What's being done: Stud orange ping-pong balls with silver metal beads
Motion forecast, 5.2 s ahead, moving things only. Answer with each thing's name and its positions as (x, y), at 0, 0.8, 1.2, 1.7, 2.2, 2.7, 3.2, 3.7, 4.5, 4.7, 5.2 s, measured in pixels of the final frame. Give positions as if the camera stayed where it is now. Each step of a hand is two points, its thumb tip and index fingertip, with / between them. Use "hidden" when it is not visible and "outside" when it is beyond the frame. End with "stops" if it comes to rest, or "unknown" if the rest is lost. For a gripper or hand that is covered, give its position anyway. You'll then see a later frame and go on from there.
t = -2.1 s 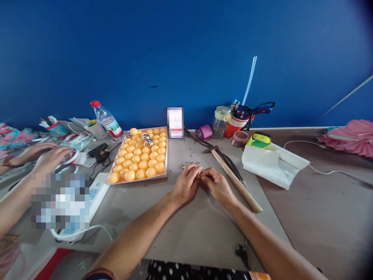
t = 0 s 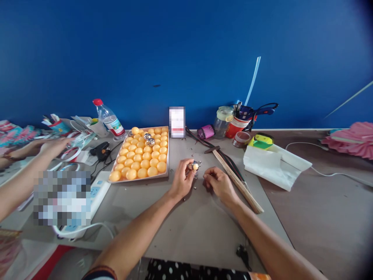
silver-studded orange ping-pong ball: (194, 166) (199, 172) (199, 172) (200, 173) (192, 164) (194, 167) (195, 167) (195, 167) (199, 169) (200, 171) (201, 172)
left hand: (195, 170)/(194, 161) (198, 177)/(200, 165) (199, 177)/(201, 166) (200, 179)/(203, 168) (193, 169)/(191, 159) (195, 171)/(193, 160) (195, 171)/(194, 160) (196, 171)/(194, 161) (198, 175)/(199, 164) (198, 177)/(201, 165) (199, 177)/(203, 168)
right hand: (204, 175)/(206, 176) (204, 175)/(206, 175) (204, 175)/(205, 176) (203, 175)/(205, 177) (200, 183)/(195, 179) (195, 190)/(192, 189) (195, 188)/(194, 189) (201, 181)/(200, 184) (206, 173)/(207, 174) stops

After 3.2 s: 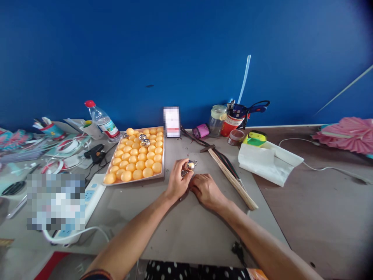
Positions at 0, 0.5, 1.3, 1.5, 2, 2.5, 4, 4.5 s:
silver-studded orange ping-pong ball: (190, 166) (190, 166) (194, 169) (195, 170) (196, 172) (195, 171) (194, 169) (196, 172)
left hand: (191, 171)/(189, 160) (192, 171)/(189, 161) (193, 175)/(194, 163) (194, 176)/(196, 165) (195, 177)/(198, 167) (195, 176)/(196, 165) (194, 175)/(195, 164) (195, 177)/(198, 167)
right hand: (191, 187)/(190, 189) (197, 180)/(195, 184) (201, 172)/(202, 173) (200, 173)/(201, 174) (200, 174)/(202, 174) (203, 170)/(203, 169) (203, 169)/(202, 168) (201, 173)/(202, 174)

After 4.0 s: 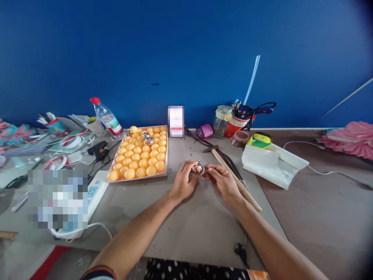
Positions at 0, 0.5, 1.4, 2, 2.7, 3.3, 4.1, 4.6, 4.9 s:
left hand: (198, 175)/(199, 164) (199, 177)/(202, 167) (195, 172)/(195, 160) (194, 171)/(194, 160) (197, 174)/(197, 163) (197, 176)/(200, 165) (199, 179)/(205, 170) (199, 178)/(203, 167) (196, 173)/(197, 162)
right hand: (207, 169)/(206, 168) (204, 172)/(205, 173) (202, 177)/(197, 167) (197, 181)/(191, 175) (209, 172)/(209, 173) (205, 173)/(205, 172) (203, 175)/(205, 176) (208, 169)/(209, 171) (202, 177)/(198, 168)

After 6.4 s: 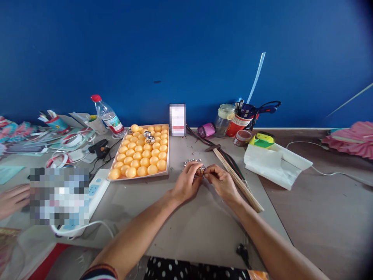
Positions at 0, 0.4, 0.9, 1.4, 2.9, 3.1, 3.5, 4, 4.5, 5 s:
left hand: (199, 177)/(204, 166) (201, 177)/(205, 167) (201, 178)/(205, 168) (201, 179)/(207, 172) (197, 172)/(196, 160) (197, 170)/(198, 159) (198, 171)/(198, 159) (199, 173)/(200, 161) (200, 175)/(202, 162) (200, 176)/(204, 165)
right hand: (206, 175)/(206, 175) (204, 175)/(205, 176) (205, 176)/(207, 178) (204, 176)/(207, 178) (197, 183)/(194, 181) (198, 181)/(197, 184) (209, 170)/(208, 171) (207, 172)/(208, 173) stops

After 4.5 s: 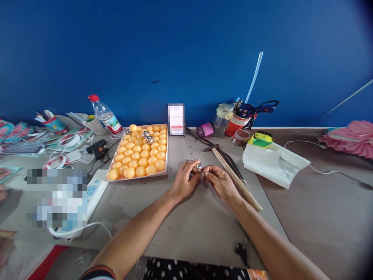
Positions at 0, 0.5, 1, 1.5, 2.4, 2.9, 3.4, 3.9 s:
right hand: (204, 173)/(205, 173) (204, 174)/(206, 174) (206, 170)/(208, 173) (193, 184)/(192, 176) (206, 172)/(205, 172) (203, 174)/(203, 175) (203, 174)/(206, 176) (207, 169)/(208, 172)

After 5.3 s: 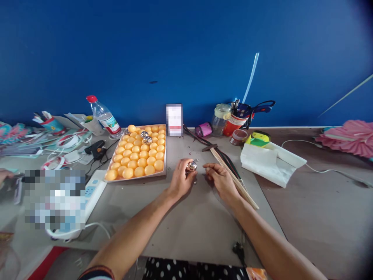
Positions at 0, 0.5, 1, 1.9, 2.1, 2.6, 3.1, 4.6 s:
silver-studded orange ping-pong ball: (192, 166) (195, 168) (196, 170) (198, 172) (198, 173) (192, 168) (193, 167) (195, 168)
left hand: (195, 171)/(194, 161) (194, 174)/(197, 162) (196, 175)/(200, 164) (197, 177)/(203, 168) (197, 177)/(203, 169) (194, 172)/(194, 162) (195, 173)/(194, 162) (197, 174)/(197, 162)
right hand: (207, 167)/(205, 166) (202, 172)/(203, 172) (201, 174)/(202, 174) (201, 174)/(204, 176) (201, 174)/(204, 177) (201, 176)/(198, 172) (198, 180)/(197, 182) (203, 172)/(205, 171)

